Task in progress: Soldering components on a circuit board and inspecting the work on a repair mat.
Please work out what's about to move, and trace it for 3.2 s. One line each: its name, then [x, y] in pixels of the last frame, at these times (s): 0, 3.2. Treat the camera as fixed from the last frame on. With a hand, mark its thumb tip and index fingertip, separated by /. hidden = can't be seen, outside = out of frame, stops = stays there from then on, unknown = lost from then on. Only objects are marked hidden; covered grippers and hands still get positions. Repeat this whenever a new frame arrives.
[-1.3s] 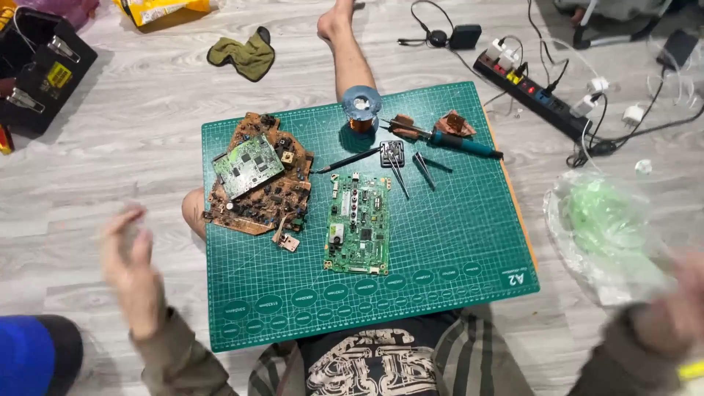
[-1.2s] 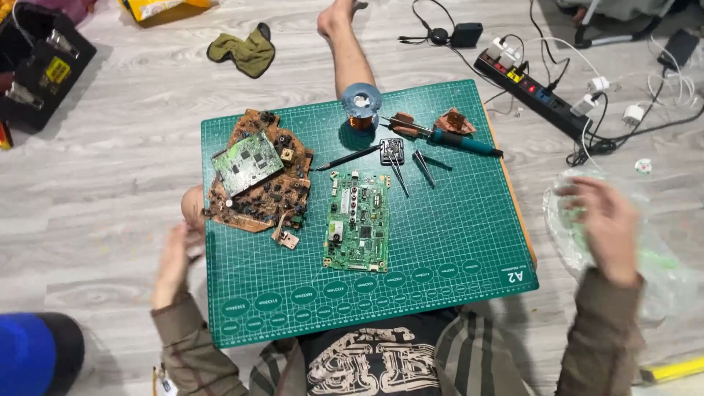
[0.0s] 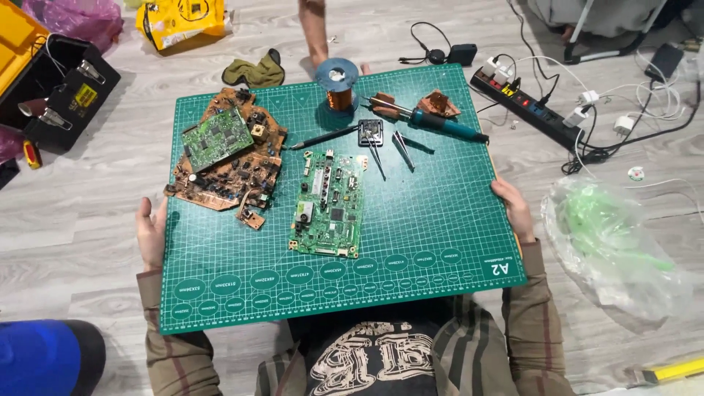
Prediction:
green cutting mat lap table: [332, 185] [305, 163]
left hand: [152, 205]/[165, 192] [156, 309]/[154, 306]
right hand: [491, 183]/[484, 173] [403, 140]/[412, 161]

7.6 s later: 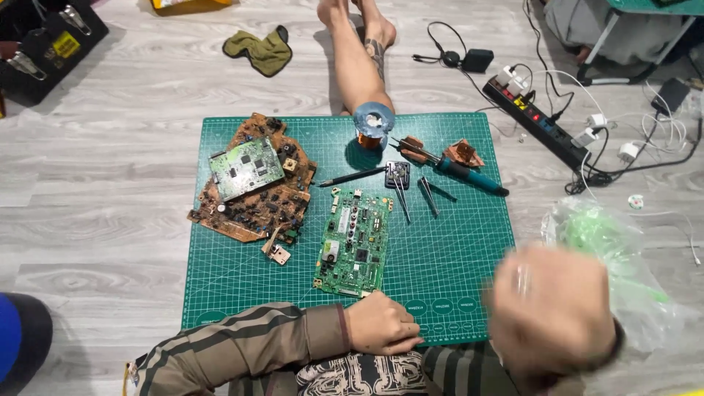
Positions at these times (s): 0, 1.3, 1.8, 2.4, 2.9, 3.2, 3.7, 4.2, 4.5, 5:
teal-handled soldering iron: [445, 165] [445, 167] [472, 150] [489, 170] [477, 177] [449, 194] [530, 152] [565, 120] [586, 102] [621, 118]
left hand: [418, 336]/[401, 338] [416, 332]/[400, 333] [415, 332]/[398, 334] [411, 332]/[396, 333] [410, 334]/[397, 332] [409, 339]/[399, 333] [409, 333]/[397, 333] [420, 338]/[410, 333] [488, 297]/[503, 280] [534, 276]/[506, 240]
right hand: [495, 275]/[491, 284] [459, 183]/[470, 174] [485, 170]/[489, 155] [507, 154]/[516, 152] [494, 168]/[504, 165] [467, 178]/[467, 178] [554, 158]/[538, 146] [637, 101]/[635, 99] [613, 107]/[597, 99] [634, 122]/[619, 126]

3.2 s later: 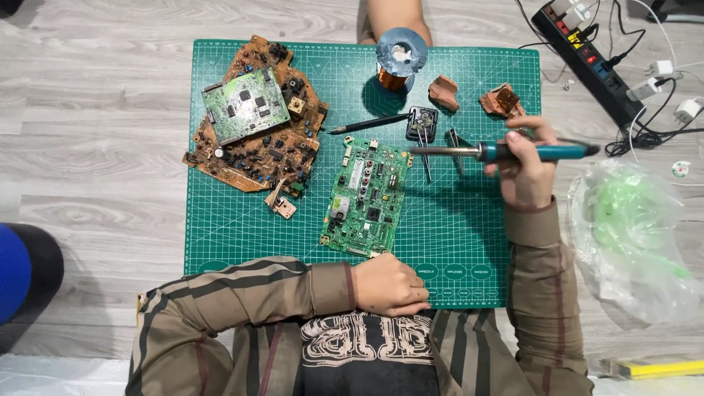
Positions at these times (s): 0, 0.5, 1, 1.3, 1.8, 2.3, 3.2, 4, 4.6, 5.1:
teal-handled soldering iron: [489, 152] [602, 102] [659, 59] [695, 33] outside [634, 103] [471, 175] [463, 173] stops
left hand: [424, 306]/[414, 297] [425, 300]/[412, 298] [437, 306]/[427, 300] [515, 266]/[534, 250] [567, 245]/[540, 202] [567, 247]/[546, 206] [430, 311]/[442, 303] [442, 299]/[440, 299] stops
right hand: [515, 132]/[514, 132] [631, 111]/[611, 94] outside outside outside outside [482, 172]/[479, 166] [473, 167]/[469, 164] stops

